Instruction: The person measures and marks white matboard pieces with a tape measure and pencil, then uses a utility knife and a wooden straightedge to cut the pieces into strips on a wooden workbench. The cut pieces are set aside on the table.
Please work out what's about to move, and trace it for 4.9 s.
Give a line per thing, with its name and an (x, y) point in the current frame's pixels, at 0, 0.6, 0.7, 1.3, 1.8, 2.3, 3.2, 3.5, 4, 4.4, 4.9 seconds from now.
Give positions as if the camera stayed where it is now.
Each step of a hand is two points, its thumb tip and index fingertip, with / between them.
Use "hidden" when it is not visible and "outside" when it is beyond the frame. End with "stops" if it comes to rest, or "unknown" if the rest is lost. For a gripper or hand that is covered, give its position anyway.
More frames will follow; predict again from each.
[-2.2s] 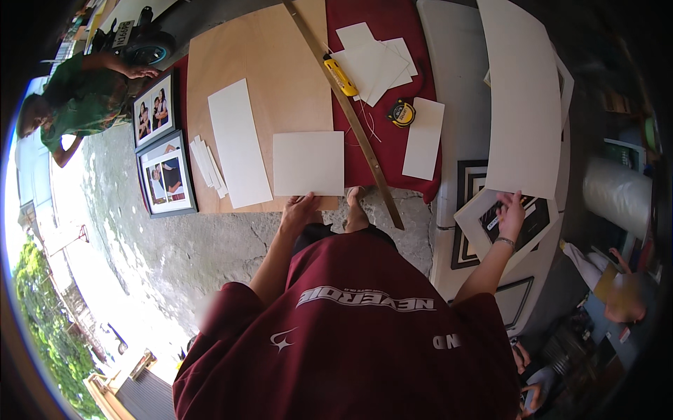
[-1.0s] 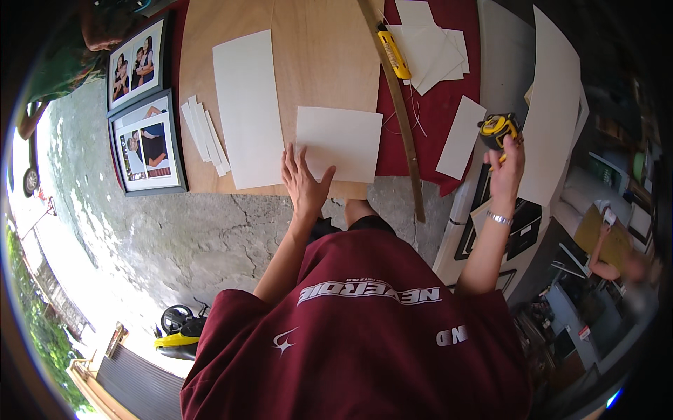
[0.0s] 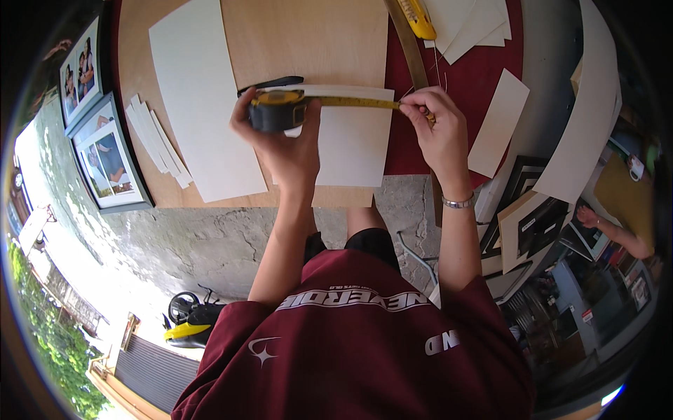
yellow and black tape measure: (279, 110) (302, 92) (305, 93) (306, 98) (309, 98) (325, 98) (312, 99) (314, 99) (312, 96) (314, 99) (317, 99)
yellow pencil: (429, 117) (467, 147) (472, 137) (429, 126) (427, 113) (428, 116) (437, 127) (422, 103) stops
left hand: (316, 103)/(250, 91) (339, 95)/(278, 86) (340, 95)/(281, 85) (344, 98)/(282, 90) (341, 99)/(289, 88) (357, 98)/(306, 80) (352, 97)/(293, 86) (353, 96)/(297, 84) (358, 96)/(294, 80) (357, 97)/(296, 86) (355, 97)/(297, 86)
right hand: (404, 108)/(408, 102) (463, 114)/(448, 89) (495, 135)/(444, 104) (411, 108)/(414, 100) (413, 99)/(412, 86) (414, 100)/(415, 87) (416, 108)/(420, 95) (394, 95)/(401, 84) (396, 94)/(404, 89) stops

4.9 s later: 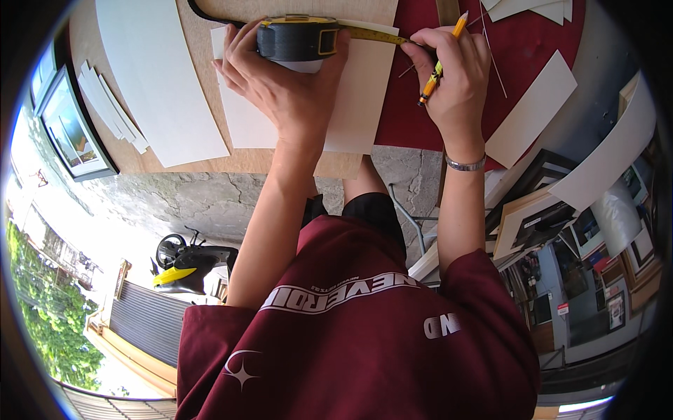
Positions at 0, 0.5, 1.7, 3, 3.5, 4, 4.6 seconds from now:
yellow pencil: (442, 61) (442, 60) (443, 62) (444, 62) (443, 62) (459, 70) (434, 97)
right hand: (409, 43)/(421, 37) (408, 44)/(419, 35) (404, 44)/(415, 36) (411, 44)/(421, 36) (411, 44)/(420, 36) (419, 47)/(426, 31) (409, 77)/(416, 64)

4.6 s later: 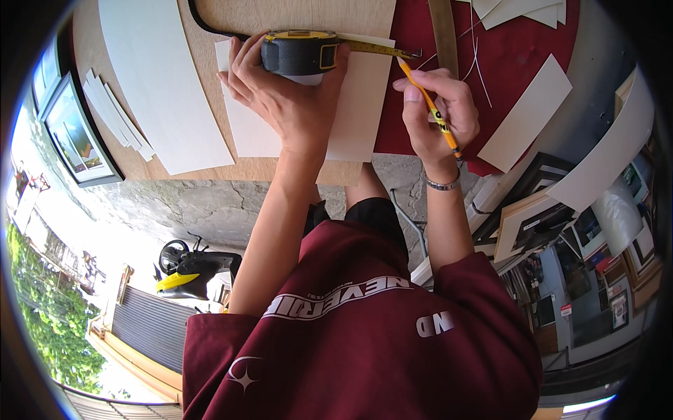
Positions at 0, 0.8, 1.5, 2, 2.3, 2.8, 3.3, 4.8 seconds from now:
right hand: (406, 88)/(411, 75) (411, 75)/(405, 74) (412, 71)/(406, 70) (413, 70)/(404, 66) (412, 70)/(406, 69) (413, 69)/(405, 68) (412, 70)/(406, 69) (420, 80)/(414, 68)

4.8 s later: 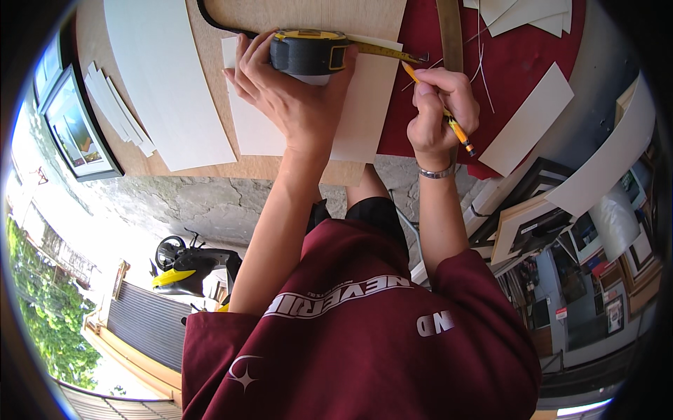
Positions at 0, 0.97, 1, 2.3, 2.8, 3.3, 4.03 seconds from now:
right hand: (425, 84)/(419, 72) (419, 87)/(413, 84) (419, 87)/(413, 83) (415, 75)/(408, 75) stops

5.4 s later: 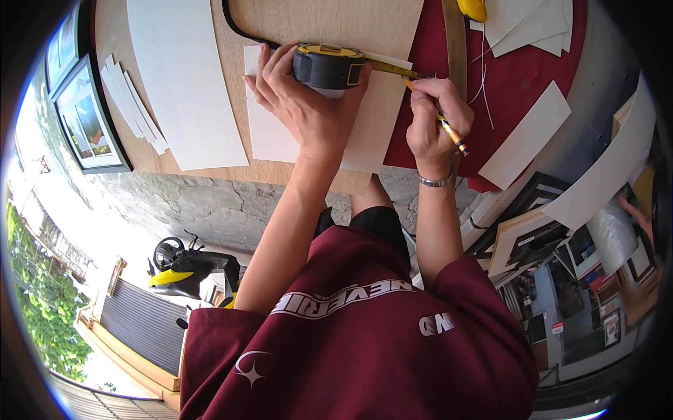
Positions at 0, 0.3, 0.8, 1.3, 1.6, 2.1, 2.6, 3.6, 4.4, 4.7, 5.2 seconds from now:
yellow and black tape measure: (328, 66) (328, 66) (329, 67) (328, 66) (328, 67) (328, 67) (328, 66) (329, 67) (323, 64) (323, 81) (321, 127)
yellow pencil: (436, 115) (436, 116) (444, 120) (450, 123) (436, 123) (430, 115) (429, 113) (428, 113) (439, 97) (446, 129) (418, 155)
right hand: (420, 89)/(415, 89) (421, 90)/(415, 89) (430, 96)/(422, 87) (438, 100)/(431, 89) (422, 97)/(415, 92) (416, 90)/(410, 87) (414, 87)/(409, 84) (415, 87)/(408, 85) (417, 75)/(422, 67) (424, 101)/(432, 99) (404, 135)/(408, 133)

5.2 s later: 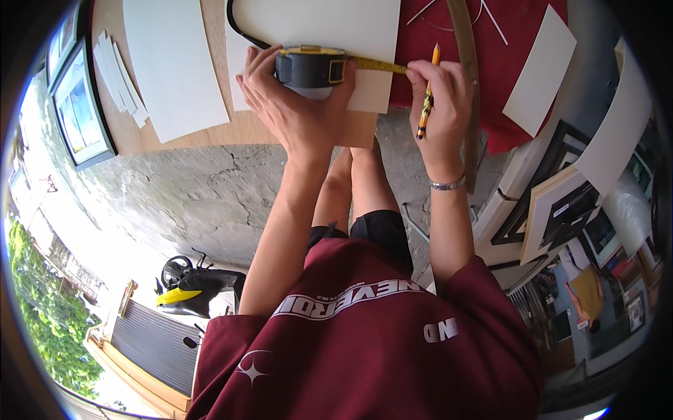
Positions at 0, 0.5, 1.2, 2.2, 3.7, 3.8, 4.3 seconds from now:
yellow pencil: (429, 93) (425, 91) (423, 91) (442, 119) (428, 108) (428, 108) (419, 106)
right hand: (409, 75)/(413, 66) (404, 69)/(408, 66) (400, 70)/(404, 66) (426, 96)/(431, 83) (411, 86)/(404, 84) (411, 87)/(404, 85) (401, 86)/(394, 84)

